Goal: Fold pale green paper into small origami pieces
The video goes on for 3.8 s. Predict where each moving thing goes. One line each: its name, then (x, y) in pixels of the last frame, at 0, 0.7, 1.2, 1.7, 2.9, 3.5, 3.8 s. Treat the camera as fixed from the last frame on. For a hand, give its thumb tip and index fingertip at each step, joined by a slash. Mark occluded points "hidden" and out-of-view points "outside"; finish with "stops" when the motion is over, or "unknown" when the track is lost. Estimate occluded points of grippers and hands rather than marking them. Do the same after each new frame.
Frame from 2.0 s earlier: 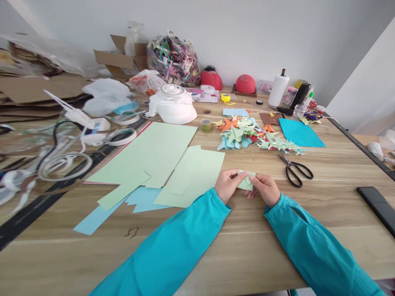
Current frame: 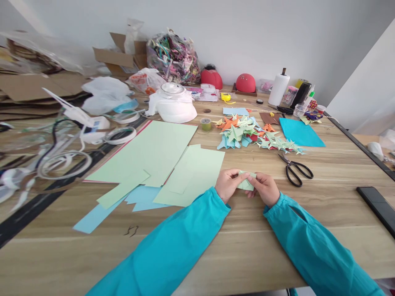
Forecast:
left hand: (250, 173)/(248, 180) (251, 175)/(248, 183) (249, 173)/(246, 183) (248, 170)/(248, 181) (250, 176)/(246, 182) (251, 180)/(249, 188) (252, 182)/(248, 191)

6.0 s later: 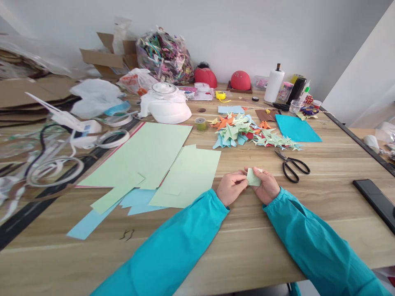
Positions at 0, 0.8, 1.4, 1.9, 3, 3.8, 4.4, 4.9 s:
small folded pale green paper: (254, 177) (254, 175) (254, 176) (251, 176) (248, 174) (244, 172) (248, 176) (250, 176)
right hand: (253, 167)/(248, 170) (253, 166)/(249, 169) (253, 166)/(248, 169) (248, 173)/(244, 173) (250, 169)/(246, 177) (249, 170)/(253, 180) (246, 173)/(246, 178) (253, 166)/(251, 176)

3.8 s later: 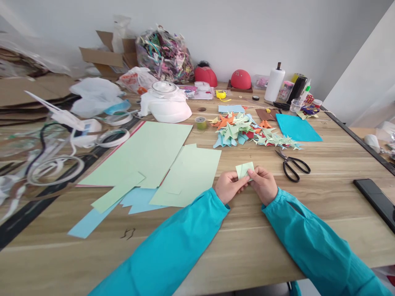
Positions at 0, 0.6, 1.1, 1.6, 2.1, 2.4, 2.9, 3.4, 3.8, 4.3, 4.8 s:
small folded pale green paper: (245, 171) (249, 175) (251, 176) (251, 177) (245, 172) (246, 175) (244, 179) (244, 180) (245, 179) (246, 180) (246, 182)
left hand: (253, 177)/(249, 183) (253, 180)/(249, 188) (253, 181)/(250, 190) (256, 184)/(251, 193) (242, 170)/(243, 167) (245, 172)/(245, 169) (243, 173)/(245, 169) (243, 173)/(244, 169) (249, 175)/(246, 171) (247, 173)/(246, 174) (246, 175)/(246, 175)
right hand: (249, 169)/(254, 179) (247, 172)/(247, 178) (253, 165)/(252, 175) (253, 166)/(253, 178) (251, 170)/(252, 173) (248, 172)/(249, 170) (247, 174)/(247, 170) (247, 174)/(246, 171) (247, 173)/(247, 169) (248, 172)/(249, 175) (245, 174)/(248, 179)

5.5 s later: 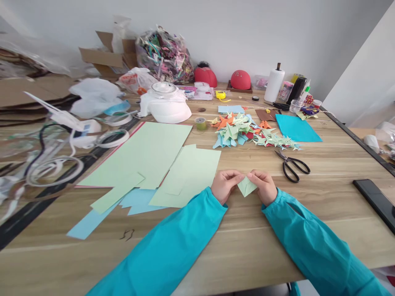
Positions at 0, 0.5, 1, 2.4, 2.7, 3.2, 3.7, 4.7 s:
small folded pale green paper: (246, 186) (249, 193) (246, 197) (247, 176) (245, 172) (242, 172) (242, 172) (246, 170)
left hand: (247, 176)/(244, 180) (249, 181)/(248, 186) (250, 185)/(249, 190) (249, 182)/(242, 173) (246, 174)/(239, 166) (244, 174)/(240, 166) (238, 167)/(241, 168) (240, 175)/(238, 159)
right hand: (247, 174)/(251, 184) (247, 176)/(255, 190) (245, 182)/(255, 195) (254, 166)/(253, 177) (252, 168)/(249, 175) (246, 175)/(245, 172) (247, 175)/(245, 175) (248, 173)/(248, 172)

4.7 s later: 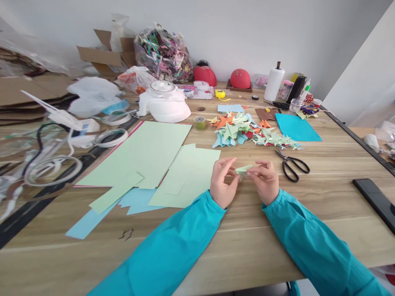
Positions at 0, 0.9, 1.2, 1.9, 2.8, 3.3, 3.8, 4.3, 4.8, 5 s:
small folded pale green paper: (245, 169) (244, 168) (245, 168) (245, 177) (243, 183) (245, 180) (244, 180) (250, 170) (244, 167) (244, 167)
left hand: (239, 174)/(238, 158) (241, 172)/(241, 164) (243, 174)/(242, 163) (243, 172)/(244, 170) (246, 178)/(243, 175) (243, 174)/(242, 170) (242, 174)/(242, 170) (249, 179)/(251, 170) (245, 174)/(243, 164) (247, 177)/(243, 164)
right hand: (247, 173)/(247, 172) (249, 176)/(249, 175) (251, 174)/(252, 166) (248, 173)/(248, 168) (243, 178)/(243, 174) (248, 174)/(248, 172) (248, 174)/(247, 172) (256, 167)/(256, 164) (253, 173)/(250, 164) (251, 172)/(249, 166)

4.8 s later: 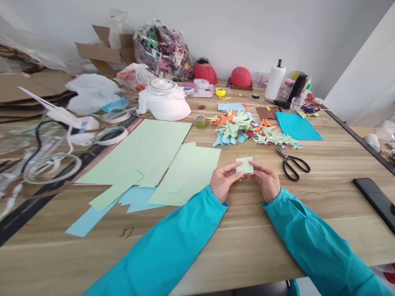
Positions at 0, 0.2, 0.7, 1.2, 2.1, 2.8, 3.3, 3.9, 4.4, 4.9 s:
left hand: (246, 173)/(244, 162) (247, 176)/(243, 162) (245, 172)/(244, 169) (247, 174)/(245, 174) (249, 175)/(238, 175) (249, 174)/(246, 175) stops
right hand: (253, 171)/(251, 163) (252, 171)/(249, 164) (246, 175)/(249, 170) (246, 173)/(248, 174) (248, 169)/(253, 169) (249, 170)/(253, 169) (249, 169)/(254, 169) (250, 168)/(255, 169) (249, 170)/(255, 166) (251, 167)/(253, 170)

